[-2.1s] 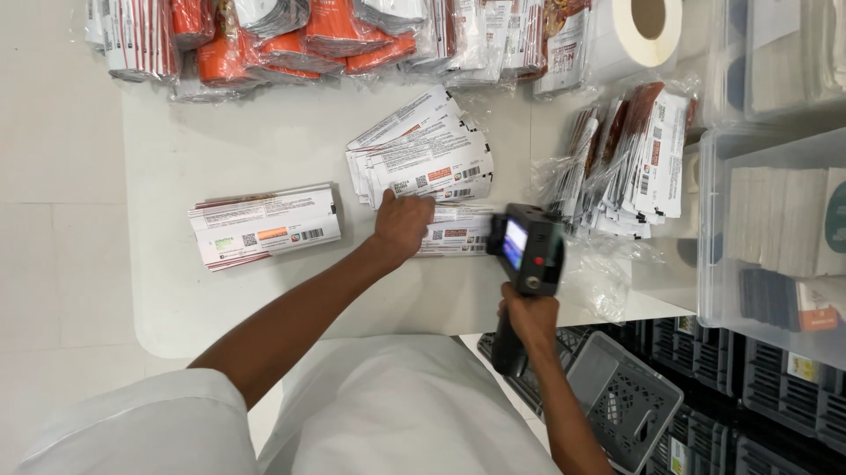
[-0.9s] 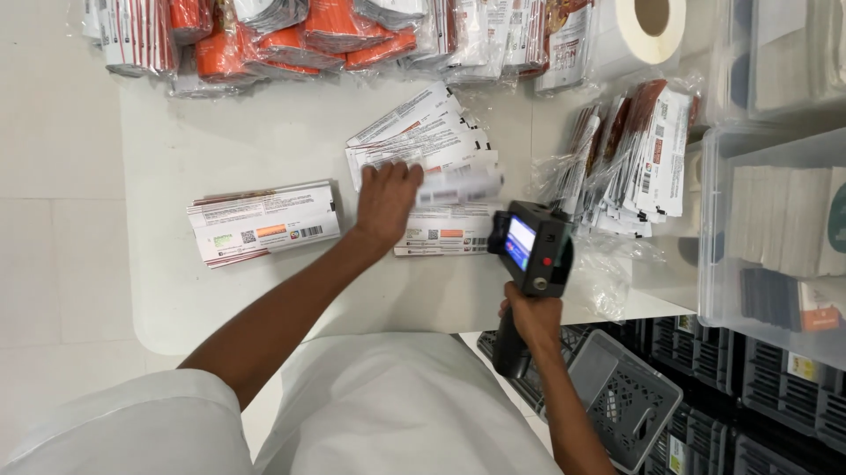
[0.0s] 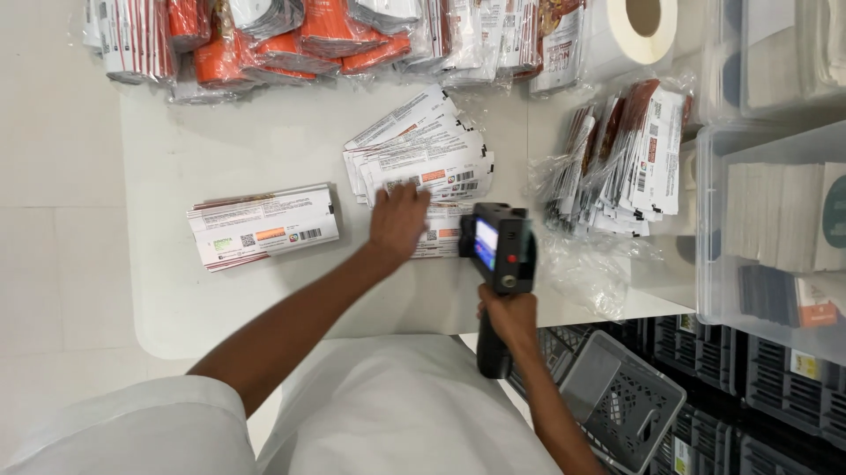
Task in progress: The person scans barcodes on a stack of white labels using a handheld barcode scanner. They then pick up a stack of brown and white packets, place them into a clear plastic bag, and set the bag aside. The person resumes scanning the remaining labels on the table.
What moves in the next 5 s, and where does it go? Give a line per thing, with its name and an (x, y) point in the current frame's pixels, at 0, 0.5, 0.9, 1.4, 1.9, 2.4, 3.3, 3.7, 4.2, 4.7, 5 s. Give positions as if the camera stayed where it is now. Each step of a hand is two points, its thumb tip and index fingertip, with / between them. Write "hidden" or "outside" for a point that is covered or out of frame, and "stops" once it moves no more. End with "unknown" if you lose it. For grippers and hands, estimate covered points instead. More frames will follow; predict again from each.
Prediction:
black handheld scanner: (501, 255) (525, 256) (526, 261) (510, 262) (493, 266) (527, 267) (496, 256) (486, 257) (507, 258) (539, 264) (526, 264)
white barcode label: (442, 235) (444, 181) (431, 173) hidden hidden hidden hidden hidden hidden hidden hidden
white barcode label: hidden hidden hidden hidden (441, 236) (441, 203) hidden hidden hidden hidden hidden
white barcode label: hidden hidden hidden hidden hidden hidden hidden hidden (417, 151) (417, 151) (416, 130)
white barcode label: hidden hidden hidden hidden hidden hidden hidden hidden (440, 236) (441, 189) (435, 163)
left hand: (422, 226)/(424, 201) (409, 202)/(415, 174) (415, 240)/(420, 227) (412, 238)/(419, 231) (411, 250)/(419, 231) (403, 209)/(409, 198) (407, 230)/(413, 226) (410, 230)/(419, 214) (410, 222)/(420, 203) (412, 204)/(411, 199) (441, 219)/(448, 186)
right hand: (477, 289)/(476, 306) (496, 289)/(495, 307) (500, 293)/(497, 308) (487, 295)/(487, 311) (475, 298)/(476, 313) (498, 299)/(495, 312) (477, 289)/(480, 303) (467, 292)/(470, 306) (482, 292)/(483, 303) (510, 296)/(503, 307) (496, 297)/(491, 309)

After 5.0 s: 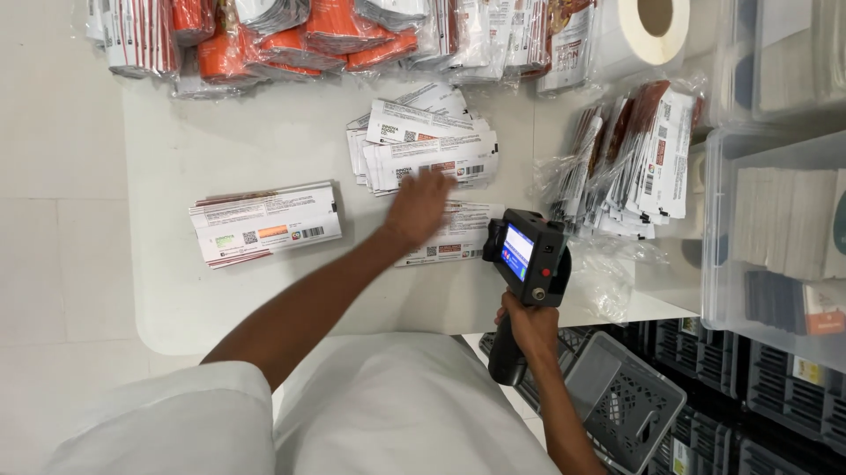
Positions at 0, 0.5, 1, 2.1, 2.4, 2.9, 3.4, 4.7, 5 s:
black handheld scanner: (530, 265) (524, 276) (523, 283) (525, 283) (483, 280) (496, 283) (507, 281) (488, 281) (516, 284)
white barcode label: (448, 240) (448, 240) (446, 245) (438, 198) hidden hidden hidden hidden hidden
left hand: (445, 217)/(453, 184) (447, 244)/(452, 214) (427, 234)/(426, 228) (423, 252)/(424, 244) (419, 256)/(425, 235) (422, 248)/(428, 227) (417, 233)/(422, 211) (416, 258)/(424, 245) (410, 215)/(415, 202)
right hand: (499, 298)/(494, 310) (495, 310)/(491, 322) (491, 312)/(487, 328) (497, 312)/(493, 327) (464, 312)/(465, 330) (473, 315)/(469, 331) (484, 314)/(481, 331) (472, 314)/(473, 328) (492, 317)/(491, 334)

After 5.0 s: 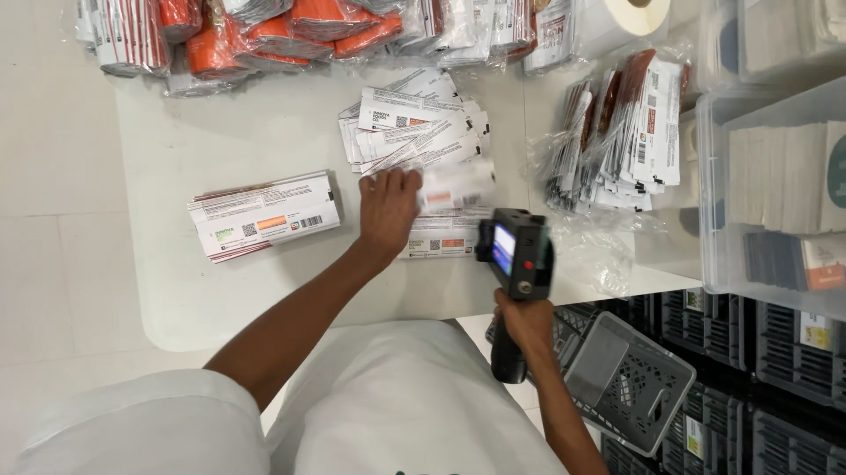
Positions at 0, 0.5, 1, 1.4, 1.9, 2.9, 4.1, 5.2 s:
black handheld scanner: (517, 261) (535, 259) (525, 260) (494, 257) (488, 252) (521, 252) (491, 253) (543, 255)
left hand: (408, 202)/(412, 188) (418, 212)/(425, 198) (422, 233)/(426, 223) (419, 231)/(424, 214) (422, 236)/(426, 214) (419, 204)/(424, 186) (420, 237)/(423, 218) (420, 194)/(422, 192)
right hand: (496, 295)/(496, 313) (504, 291)/(501, 305) (501, 291)/(500, 305) (476, 290)/(480, 307) (469, 284)/(473, 303) (496, 287)/(496, 300) (476, 289)/(480, 304) (514, 293)/(510, 302)

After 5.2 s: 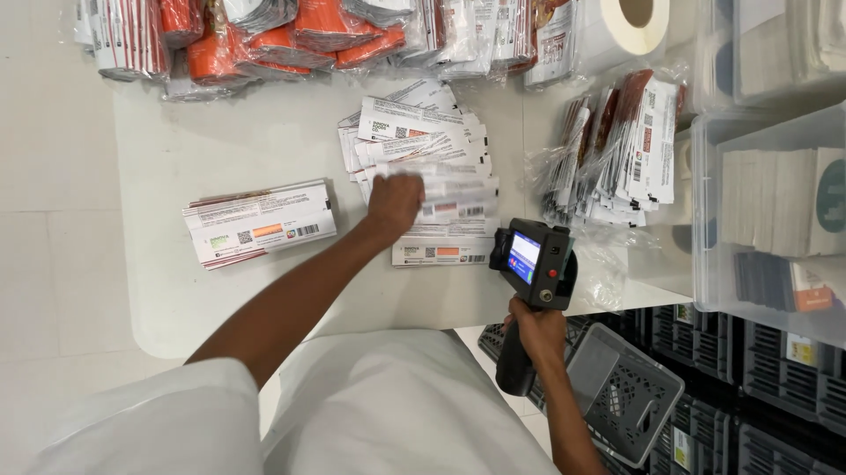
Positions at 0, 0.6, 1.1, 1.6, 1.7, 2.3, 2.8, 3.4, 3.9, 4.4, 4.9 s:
black handheld scanner: (537, 270) (477, 264) (499, 264) (517, 264) (493, 261) (491, 261) (538, 264) (538, 264) (507, 256) (493, 257) (482, 258)
left hand: (415, 204)/(417, 203) (422, 250)/(421, 227) (407, 226)/(409, 205) (403, 207)/(406, 199) (413, 224)/(413, 203) (420, 240)/(418, 219) (423, 231)/(412, 191) (412, 228)/(413, 221) (412, 241)/(413, 232) stops
right hand: (507, 307)/(503, 316) (465, 301)/(466, 314) (476, 301)/(477, 319) (492, 297)/(489, 313) (474, 299)/(476, 316) (472, 300)/(475, 317) (507, 301)/(506, 308) (506, 300)/(502, 312) (488, 292)/(494, 306) (476, 293)/(480, 308) (469, 295)/(474, 310)

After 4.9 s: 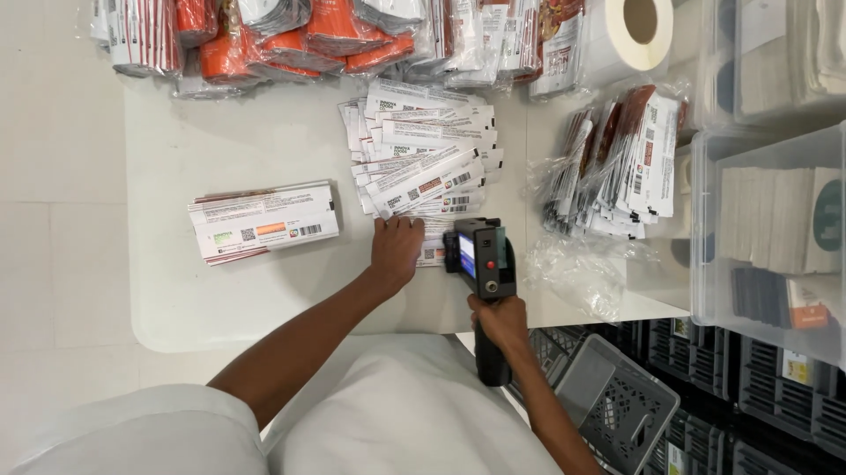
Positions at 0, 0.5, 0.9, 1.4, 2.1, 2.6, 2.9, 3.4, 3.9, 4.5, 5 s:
black handheld scanner: (482, 265) (481, 264) (504, 262) (518, 262) (538, 263) (489, 263) (506, 264) (515, 265) (524, 266) (514, 263) (521, 261)
left hand: (409, 249)/(415, 234) (412, 247)/(414, 229) (408, 215)/(413, 201) (402, 207)/(408, 194) (406, 242)/(415, 236) (410, 245)/(416, 230) (413, 223)/(419, 203) (404, 213)/(410, 195) (412, 222)/(416, 213) (399, 211)/(401, 197) (405, 216)/(407, 196)
right hand: (468, 302)/(473, 317) (464, 301)/(468, 316) (482, 298)/(485, 312) (493, 298)/(495, 312) (512, 301)/(509, 311) (472, 300)/(475, 318) (482, 303)/(485, 313) (490, 300)/(490, 317) stops

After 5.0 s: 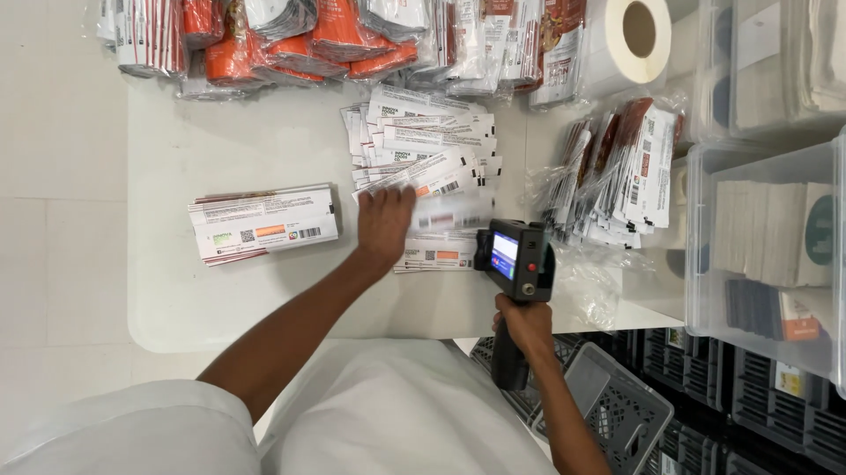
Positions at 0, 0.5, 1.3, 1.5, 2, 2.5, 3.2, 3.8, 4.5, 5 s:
black handheld scanner: (518, 268) (523, 269) (479, 267) (506, 263) (496, 261) (531, 265) (533, 268) (479, 264) (498, 266) (476, 262)
left hand: (404, 221)/(406, 201) (415, 243)/(420, 230) (415, 259)/(414, 235) (413, 254)/(415, 241) (413, 254)/(416, 243) (414, 252)/(414, 243) (416, 253)/(419, 246) (413, 256)/(415, 235) (418, 263)/(416, 255) (412, 255)/(411, 241)
right hand: (491, 304)/(490, 319) (496, 304)/(496, 317) (465, 303)/(471, 315) (486, 300)/(494, 314) (482, 296)/(489, 311) (503, 304)/(501, 317) (504, 304)/(504, 314) (464, 302)/(469, 312) (479, 303)/(484, 318) (464, 298)/(471, 312)

